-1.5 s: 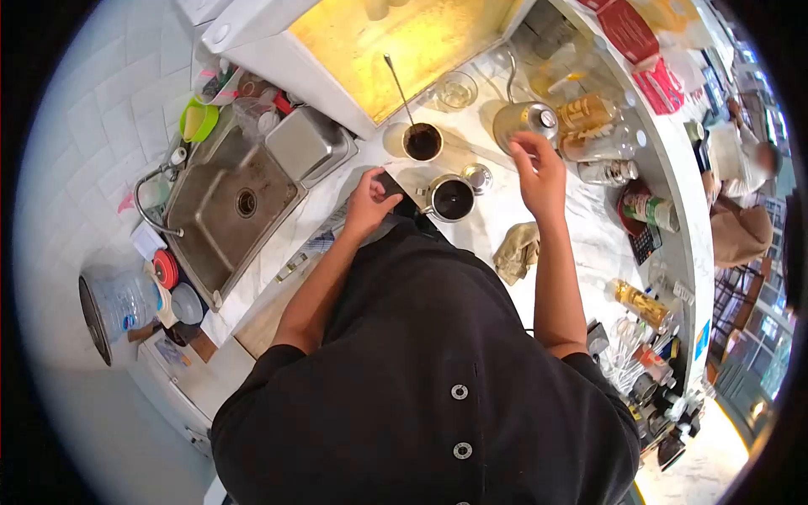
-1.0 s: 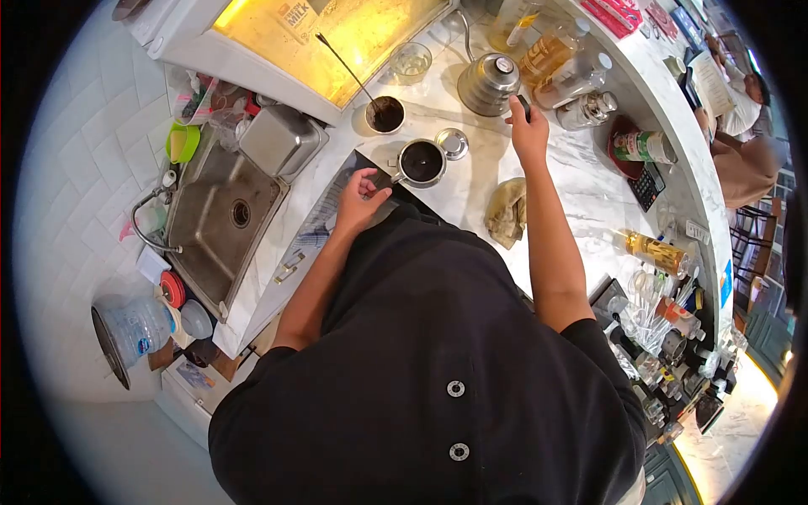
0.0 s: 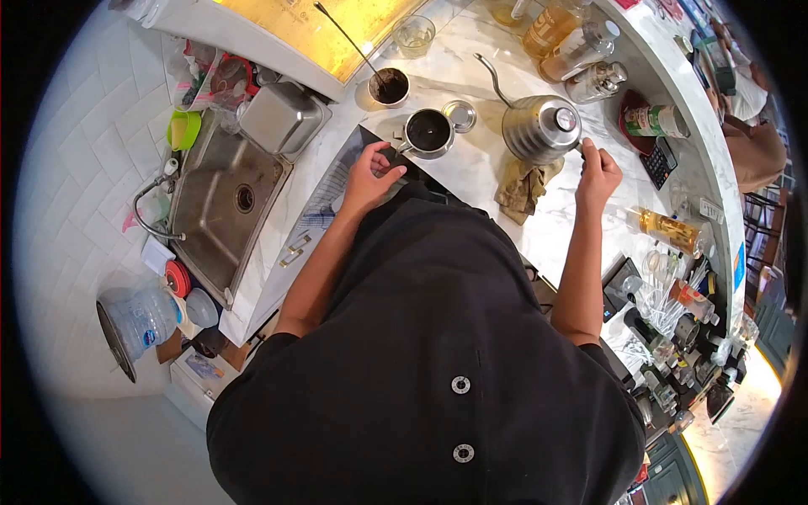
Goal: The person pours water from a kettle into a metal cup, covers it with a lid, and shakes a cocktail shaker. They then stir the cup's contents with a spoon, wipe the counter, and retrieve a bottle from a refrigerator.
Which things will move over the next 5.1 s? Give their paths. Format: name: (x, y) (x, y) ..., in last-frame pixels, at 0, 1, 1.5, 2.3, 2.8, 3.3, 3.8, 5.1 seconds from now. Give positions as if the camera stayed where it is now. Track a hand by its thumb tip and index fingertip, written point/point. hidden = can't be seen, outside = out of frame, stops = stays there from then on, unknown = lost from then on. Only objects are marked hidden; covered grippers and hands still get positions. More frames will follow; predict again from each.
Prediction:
steel gooseneck kettle: (542, 129) (528, 179) (536, 177) (536, 181) (546, 180) (551, 174) (542, 175) (526, 183)
left hand: (403, 170)/(389, 147) (412, 166)/(392, 131) (409, 163)/(389, 131) (406, 164)/(388, 132) (405, 161)/(389, 126) (404, 162)/(393, 134) (399, 152)/(389, 126) (402, 157)/(402, 127)
right hand: (586, 141)/(584, 165) (573, 182)/(580, 212) (580, 180)/(585, 208) (585, 186)/(590, 214) (600, 190)/(600, 216) (613, 186)/(608, 207) (603, 183)/(601, 212) (578, 206)/(573, 223)

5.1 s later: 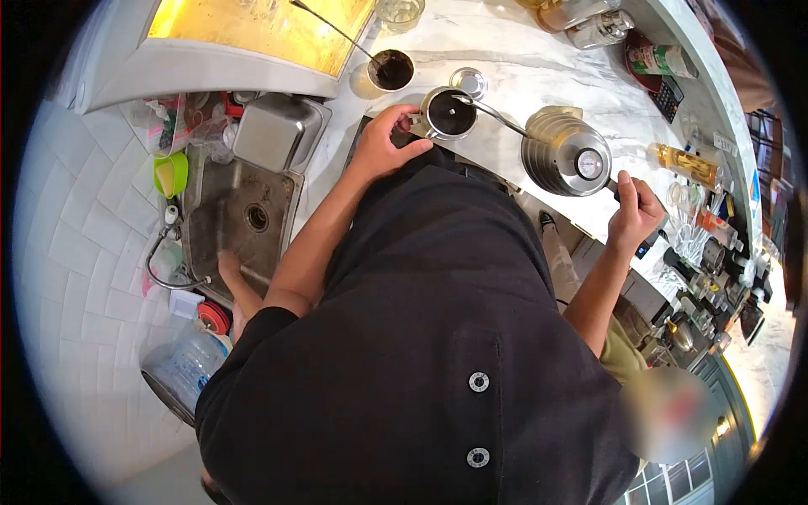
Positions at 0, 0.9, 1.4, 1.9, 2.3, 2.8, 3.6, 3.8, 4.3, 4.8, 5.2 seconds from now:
steel gooseneck kettle: (567, 155) (568, 166) (565, 161) (575, 166) (574, 161) (571, 156) (574, 159) (577, 164) (564, 159) (566, 176) (560, 167)
left hand: (429, 146)/(419, 112) (429, 145)/(418, 115) (428, 140)/(419, 118) (434, 135)/(419, 116) (434, 132)/(420, 110) (433, 126)/(421, 105) (437, 126)/(426, 103) stops
right hand: (621, 173)/(617, 189) (620, 185)/(615, 204) (618, 175)/(617, 200) (626, 186)/(621, 204) (625, 180)/(620, 199) (620, 174)/(617, 195) (624, 177)/(621, 202) (625, 181)/(622, 206) (613, 176)/(610, 200) (613, 190)/(611, 218) (608, 182)/(603, 205)

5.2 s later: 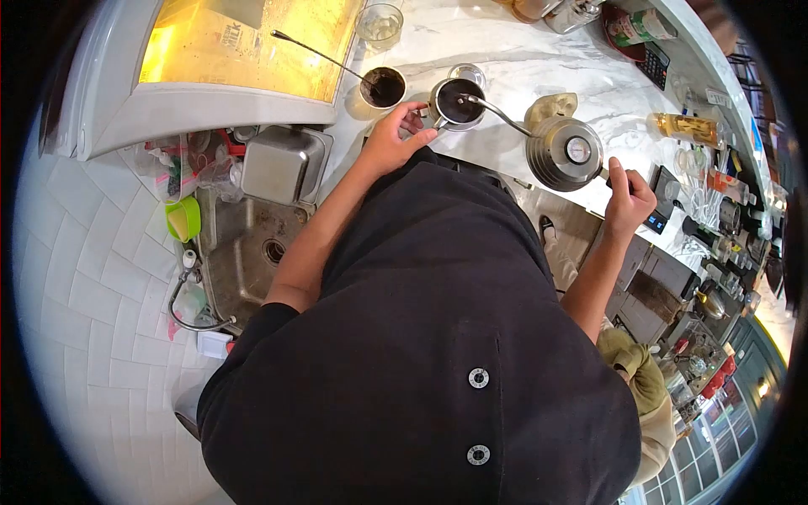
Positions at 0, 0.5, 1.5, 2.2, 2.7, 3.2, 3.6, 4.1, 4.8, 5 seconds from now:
left hand: (435, 135)/(425, 109) (432, 134)/(425, 108) (432, 134)/(424, 109) (431, 134)/(422, 109) (431, 137)/(420, 110) (429, 137)/(420, 110) (430, 138)/(421, 109) (425, 138)/(418, 109) (427, 158)/(417, 127) (427, 153)/(416, 127)

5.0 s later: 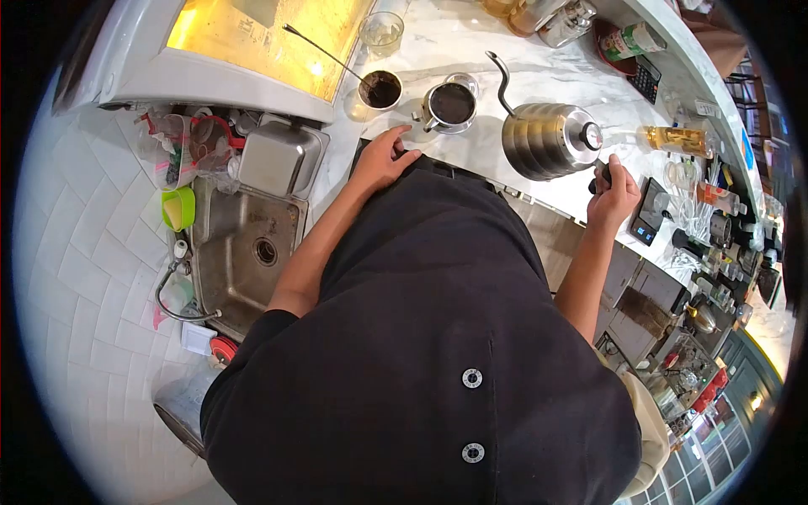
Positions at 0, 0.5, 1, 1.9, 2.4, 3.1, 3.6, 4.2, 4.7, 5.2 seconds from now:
steel gooseneck kettle: (549, 141) (531, 77) (511, 57) stops
round metal lid: (463, 81) (463, 81) (463, 81) (463, 84) (481, 100) (488, 125) (462, 159) (460, 161) (449, 152) (444, 101)
left hand: (418, 155)/(410, 130) (416, 145)/(406, 129) (418, 139)/(405, 125) (414, 136)/(404, 127) (415, 141)/(406, 130) (420, 153)/(409, 141) (440, 166)/(434, 168) (444, 170)/(442, 173) (421, 168)/(422, 171) (415, 114)/(414, 115)
right hand: (612, 155)/(608, 182) (584, 82)/(583, 106) (554, 54)/(556, 75) (477, 93)/(473, 74) (486, 120)/(488, 97) (491, 142)/(489, 108) (474, 176)/(464, 156) (477, 182)/(466, 156) (494, 150)/(502, 121) (503, 105)/(506, 94)

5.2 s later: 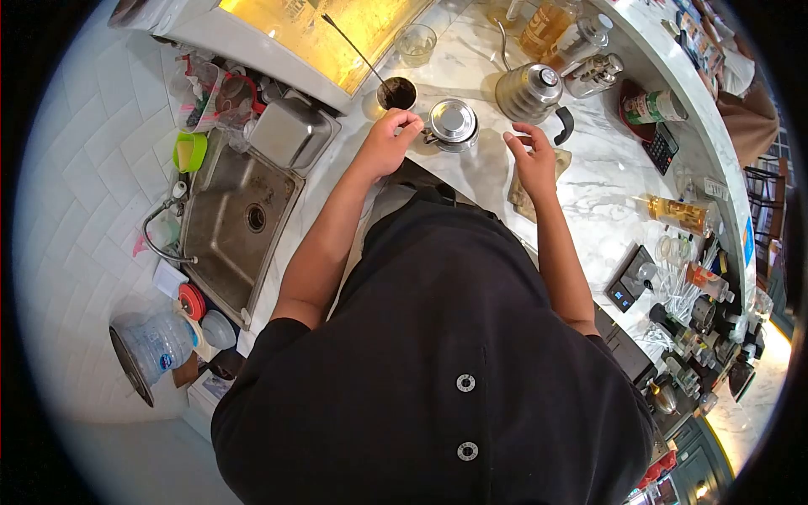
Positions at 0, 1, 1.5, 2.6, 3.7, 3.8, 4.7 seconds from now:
left hand: (419, 123)/(419, 125) (428, 113)/(423, 114) (440, 82)/(434, 72) (519, 51)/(515, 42) unknown
right hand: (505, 137)/(513, 127) (456, 141)/(458, 117) (562, 116)/(568, 111) (586, 94)/(619, 88) unknown

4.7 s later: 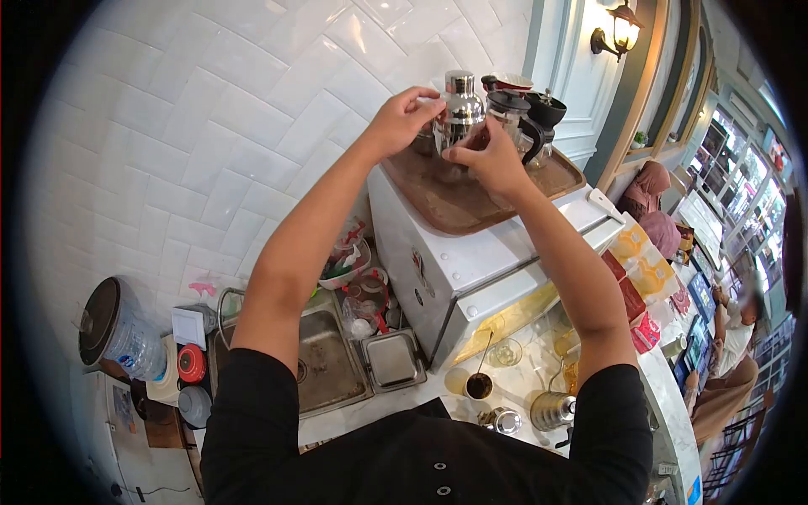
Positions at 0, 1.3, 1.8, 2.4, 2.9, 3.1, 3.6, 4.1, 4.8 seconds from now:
round metal lid: (506, 420) (506, 420) (506, 420) (506, 420) (506, 421) (504, 420) (528, 411) (524, 417) (514, 434)
steel cocktail shaker: (460, 120) (465, 146) hidden hidden hidden hidden hidden hidden hidden
left hand: (442, 103)/(443, 98) (387, 210)/(388, 193) (486, 397)/(486, 385) (489, 430)/(490, 419) (477, 428)/(478, 419) (482, 430)/(484, 420) stops
right hand: (447, 155)/(464, 133) (529, 204)/(539, 185) (601, 370)/(601, 358) (578, 427)/(584, 425) (504, 438)/(520, 412) (500, 437)/(513, 410) (520, 423)/(538, 401) (517, 419)/(530, 409) (505, 442)/(519, 426)

